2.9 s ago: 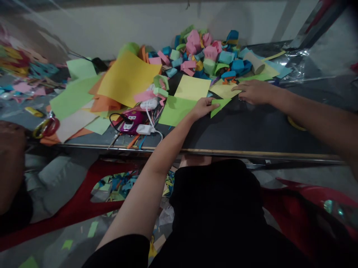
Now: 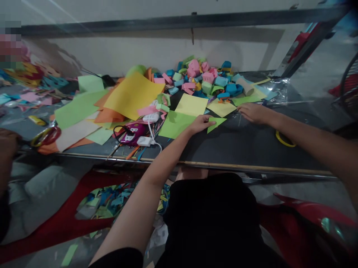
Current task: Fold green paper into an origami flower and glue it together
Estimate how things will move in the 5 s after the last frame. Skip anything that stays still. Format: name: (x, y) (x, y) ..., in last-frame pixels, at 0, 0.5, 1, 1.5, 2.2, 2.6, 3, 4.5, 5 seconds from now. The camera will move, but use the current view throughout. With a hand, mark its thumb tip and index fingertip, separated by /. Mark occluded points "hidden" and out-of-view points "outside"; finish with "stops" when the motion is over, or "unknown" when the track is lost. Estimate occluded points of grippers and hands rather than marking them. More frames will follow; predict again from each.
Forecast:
right hand: (242, 113)/(238, 115) (241, 108)/(242, 109) (237, 114)/(240, 117) (236, 105)/(237, 105) (245, 77)/(242, 78) (233, 105)/(237, 107) (235, 111)/(237, 115) (236, 93)/(242, 95) (224, 107)/(223, 99)

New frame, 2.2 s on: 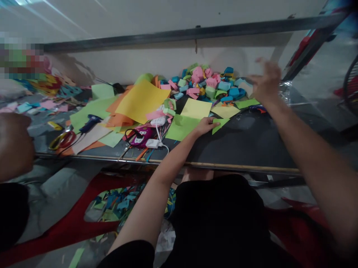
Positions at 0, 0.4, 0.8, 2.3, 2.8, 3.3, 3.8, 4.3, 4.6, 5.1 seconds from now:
left hand: (221, 124)/(219, 125) (221, 124)/(219, 124) (222, 124)/(219, 125) (221, 124)/(219, 126) (217, 121)/(215, 123) (219, 124)/(219, 128) (221, 123)/(218, 129) (221, 126)/(220, 113) (220, 124)/(218, 110) (214, 121)/(219, 118)
right hand: (246, 81)/(243, 82) (236, 108)/(240, 110) (238, 114)/(240, 117) (239, 96)/(244, 98) (228, 110)/(226, 102) (222, 122)/(223, 127) (226, 121)/(225, 125) (223, 122)/(230, 126) (222, 125)/(230, 126) (224, 121)/(227, 112)

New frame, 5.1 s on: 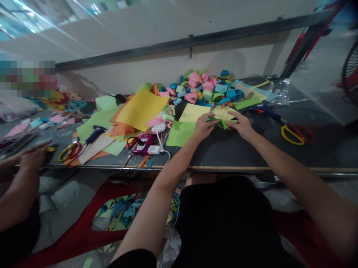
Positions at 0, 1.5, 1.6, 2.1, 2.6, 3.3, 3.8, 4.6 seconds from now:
creased green origami paper: (220, 123) (219, 118) (220, 118) (220, 122) (225, 119) (223, 117) (222, 127) (223, 131)
left hand: (214, 123)/(218, 120) (211, 116)/(206, 105) (217, 122)/(212, 107) (212, 123)/(211, 109) (216, 127)/(217, 129) (217, 119)/(211, 117) (217, 125)/(216, 124) (219, 126)/(217, 123)
right hand: (224, 123)/(226, 113) (230, 118)/(234, 115) (230, 119)/(234, 114) (229, 121)/(233, 114) unknown

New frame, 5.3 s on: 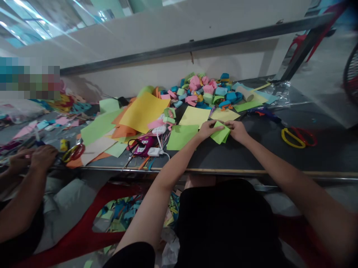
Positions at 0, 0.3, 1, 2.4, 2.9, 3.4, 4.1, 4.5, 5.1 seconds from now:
creased green origami paper: (220, 133) (219, 132) (222, 129) hidden (219, 129) (221, 124) (220, 123) (221, 118) (223, 118)
left hand: (224, 126)/(222, 124) (223, 126)/(217, 127) (221, 127)/(216, 130) unknown
right hand: (219, 129)/(222, 129) (223, 123)/(226, 131) (223, 122)/(226, 125) unknown

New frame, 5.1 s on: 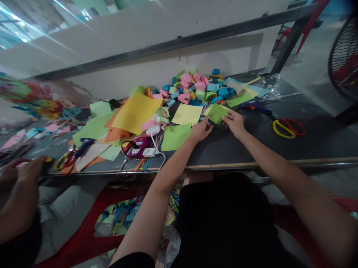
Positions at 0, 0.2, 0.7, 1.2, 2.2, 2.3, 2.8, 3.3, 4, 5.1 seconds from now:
creased green origami paper: (217, 114) (215, 118) (216, 115) (219, 120) (216, 122) (216, 122) (213, 121) (216, 120) (218, 116) (215, 115)
left hand: (211, 128)/(211, 117) (210, 126)/(208, 117) (210, 126)/(210, 118) (214, 128)/(212, 122) (216, 132)/(213, 116) (214, 130)/(213, 118) (202, 117)/(202, 112) (206, 118)/(201, 109) (207, 115)/(203, 125) (204, 117)/(197, 109)
right hand: (220, 118)/(222, 114) (217, 119)/(220, 115) (218, 118)/(223, 111) (218, 120)/(221, 114) (219, 119)/(219, 120) (218, 120)/(219, 120) (217, 121)/(216, 113) (222, 114)/(222, 116) (227, 110)/(227, 114) (224, 112)/(226, 117)

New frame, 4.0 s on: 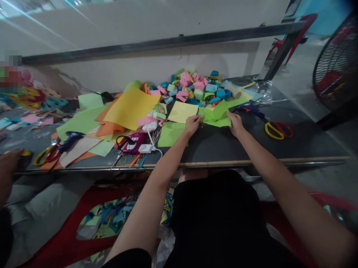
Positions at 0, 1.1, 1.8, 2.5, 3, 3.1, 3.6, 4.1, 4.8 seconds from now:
creased green origami paper: (215, 115) (212, 114) (212, 119) (208, 119) (211, 117) (211, 119) (211, 122) (214, 124) (215, 124)
left hand: (205, 113)/(200, 123) (202, 116)/(194, 107) (204, 119)/(202, 117) (201, 116)/(198, 118) (202, 116)/(200, 116) (202, 116)/(200, 116) (201, 116)/(195, 107) (213, 135)/(213, 116) (212, 137)/(213, 124)
right hand: (224, 110)/(224, 114) (221, 112)/(222, 117) (217, 116)/(218, 117) (216, 116)/(218, 121) unknown

